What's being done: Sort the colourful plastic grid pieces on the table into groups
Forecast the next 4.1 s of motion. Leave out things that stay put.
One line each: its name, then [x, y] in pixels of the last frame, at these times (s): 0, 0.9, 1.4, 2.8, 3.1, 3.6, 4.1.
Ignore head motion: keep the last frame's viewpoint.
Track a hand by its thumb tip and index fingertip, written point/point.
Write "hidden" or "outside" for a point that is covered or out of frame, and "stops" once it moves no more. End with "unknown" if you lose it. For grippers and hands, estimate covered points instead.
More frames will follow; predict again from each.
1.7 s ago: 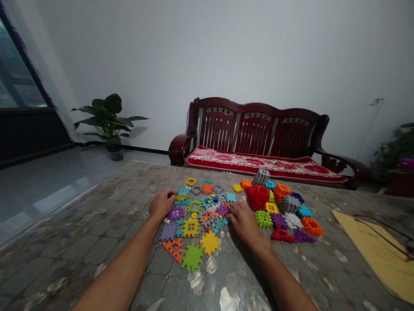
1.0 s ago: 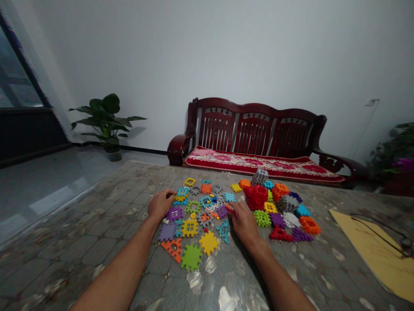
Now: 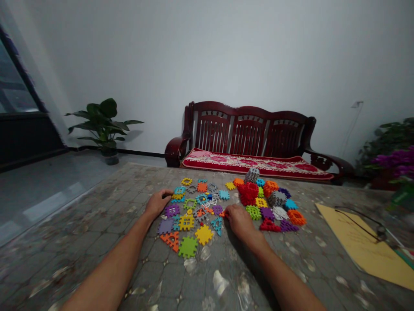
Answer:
orange triangle piece: [223, 213] [241, 226] hidden [253, 226] stops
orange triangle piece: [201, 213] [201, 213] [201, 213] [218, 208] [221, 210] [217, 212] [217, 212]
yellow solid square piece: [230, 186] [230, 186] [230, 186] [230, 186] [230, 186] [229, 184] [216, 186]
left hand: [170, 196]/[173, 194] [169, 197]/[173, 195] [169, 197]/[172, 195] [168, 196]/[172, 195] [168, 196]/[172, 195] [170, 196]/[173, 195] [177, 192]/[177, 186]
right hand: [231, 215]/[227, 216] [248, 228]/[244, 230] [232, 227]/[227, 227] [225, 208]/[222, 204] [229, 208]/[226, 202] [219, 190]/[224, 186] [209, 193]/[211, 188]

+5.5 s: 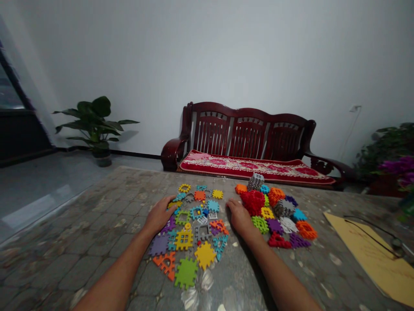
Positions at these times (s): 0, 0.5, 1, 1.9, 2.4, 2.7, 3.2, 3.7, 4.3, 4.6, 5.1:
orange triangle piece: [219, 226] [219, 226] [219, 226] [224, 209] [229, 196] [230, 198] [229, 197] [233, 197] stops
orange triangle piece: [166, 263] [166, 263] [166, 263] [166, 263] [166, 263] [166, 263] [166, 263] [166, 265] [157, 266] [175, 238] [224, 208]
right hand: [235, 211]/[225, 206] [232, 210]/[227, 204] [227, 212]/[222, 208] [225, 214]/[221, 207] [234, 195]/[230, 194] [233, 193]/[230, 193] [234, 196]/[230, 195] [179, 256]/[181, 252] [160, 276]/[165, 260] [181, 244]/[181, 237] [229, 208]/[227, 207]

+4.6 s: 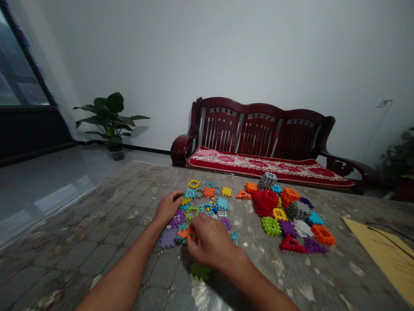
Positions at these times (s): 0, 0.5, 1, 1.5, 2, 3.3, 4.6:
orange triangle piece: [185, 233] [234, 206] [239, 195] [238, 195] [243, 195] stops
right hand: [191, 240]/[191, 233] [239, 207]/[236, 205] [241, 198]/[237, 196] [243, 194]/[238, 189] [233, 216]/[226, 209] [231, 214]/[226, 212] [228, 214]/[221, 212]

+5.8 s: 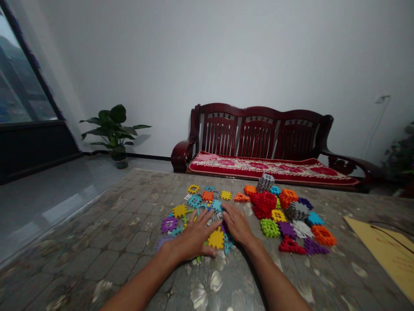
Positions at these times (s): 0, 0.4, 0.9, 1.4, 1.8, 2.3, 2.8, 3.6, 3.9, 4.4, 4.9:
blue triangle piece: [228, 244] [226, 237] [223, 233] [224, 230] [224, 230] [224, 230] [224, 230] [226, 234] [225, 235] [222, 232] [223, 232]
green solid square piece: [199, 257] [198, 233] stops
yellow solid square piece: [216, 238] [216, 226] stops
lavender solid square piece: [162, 244] [162, 244] [162, 244] [187, 246] [189, 250] stops
yellow solid square piece: [180, 211] [180, 211] [175, 206] [192, 207] [192, 207] [192, 207] [192, 207] [190, 205] [188, 203] [178, 196] [190, 206]
left hand: [215, 258]/[222, 221] [204, 228]/[207, 202] [169, 243]/[180, 206] [194, 226]/[192, 202] [171, 216]/[171, 205] [174, 212]/[176, 204] [180, 210]/[183, 201] [181, 210]/[182, 209] [179, 207]/[179, 208] [171, 197]/[173, 199] [181, 195]/[179, 194]
right hand: [224, 214]/[220, 206] [219, 220]/[220, 203] [218, 240]/[217, 208] [224, 216]/[220, 208] [225, 214]/[221, 210] [226, 216]/[221, 212] [226, 217]/[221, 213] [227, 219]/[225, 215] [226, 231]/[224, 220] [226, 239]/[222, 220] [228, 242]/[224, 224]

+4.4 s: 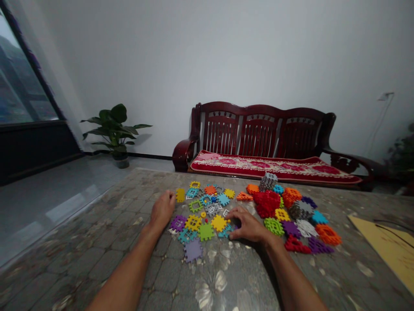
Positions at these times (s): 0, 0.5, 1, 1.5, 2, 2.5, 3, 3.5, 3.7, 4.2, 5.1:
blue triangle piece: [226, 232] [227, 231] [223, 226] [225, 220] [223, 217] [238, 207] [237, 210] [239, 208] [239, 207] [241, 207] [244, 207]
blue triangle piece: hidden [190, 196] [199, 195] [207, 203] [208, 205] [205, 207] [205, 207] [205, 207] [205, 207] [205, 207] [211, 202]
yellow solid square piece: [180, 195] [193, 205] [195, 207] [194, 206] stops
left hand: [174, 196]/[175, 199] [183, 194]/[182, 194] [195, 199]/[194, 195] [204, 206]/[203, 200] [204, 208]/[205, 201] [180, 199]/[185, 195] [179, 203]/[183, 199] stops
right hand: [229, 238]/[225, 219] [231, 241]/[227, 223] [230, 230]/[228, 222] [236, 220]/[226, 217] [230, 216]/[224, 213] [240, 207]/[238, 209] [243, 215]/[233, 209] [242, 213]/[242, 212] [243, 212]/[241, 212] [232, 214]/[227, 212] [216, 208]/[213, 197]

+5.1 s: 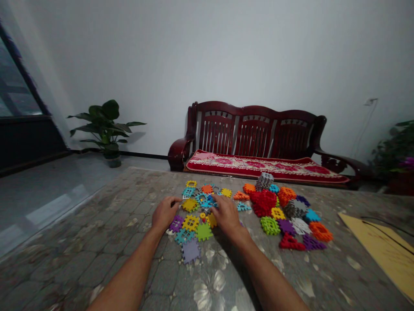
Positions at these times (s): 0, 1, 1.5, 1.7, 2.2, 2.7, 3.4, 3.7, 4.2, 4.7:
blue triangle piece: [208, 202] [238, 207] [237, 208] [239, 207] [246, 205] stops
yellow solid square piece: [190, 205] [190, 205] [190, 205] [190, 205] [190, 205] [196, 209] [198, 210] stops
left hand: [177, 203]/[181, 201] [177, 203]/[181, 202] [177, 203]/[181, 201] [177, 203]/[181, 202] [180, 204]/[185, 202] [184, 209]/[190, 209] [186, 209]/[191, 209] [185, 207]/[190, 206] [188, 208]/[190, 204] [190, 234]/[197, 214]
right hand: [214, 208]/[210, 197] [245, 209]/[236, 200] [242, 209]/[234, 205] [240, 208]/[232, 204] [228, 215]/[221, 213] [229, 208]/[226, 205] [229, 211]/[223, 208] [228, 210]/[223, 207] [227, 210]/[223, 208] [212, 226]/[209, 220]

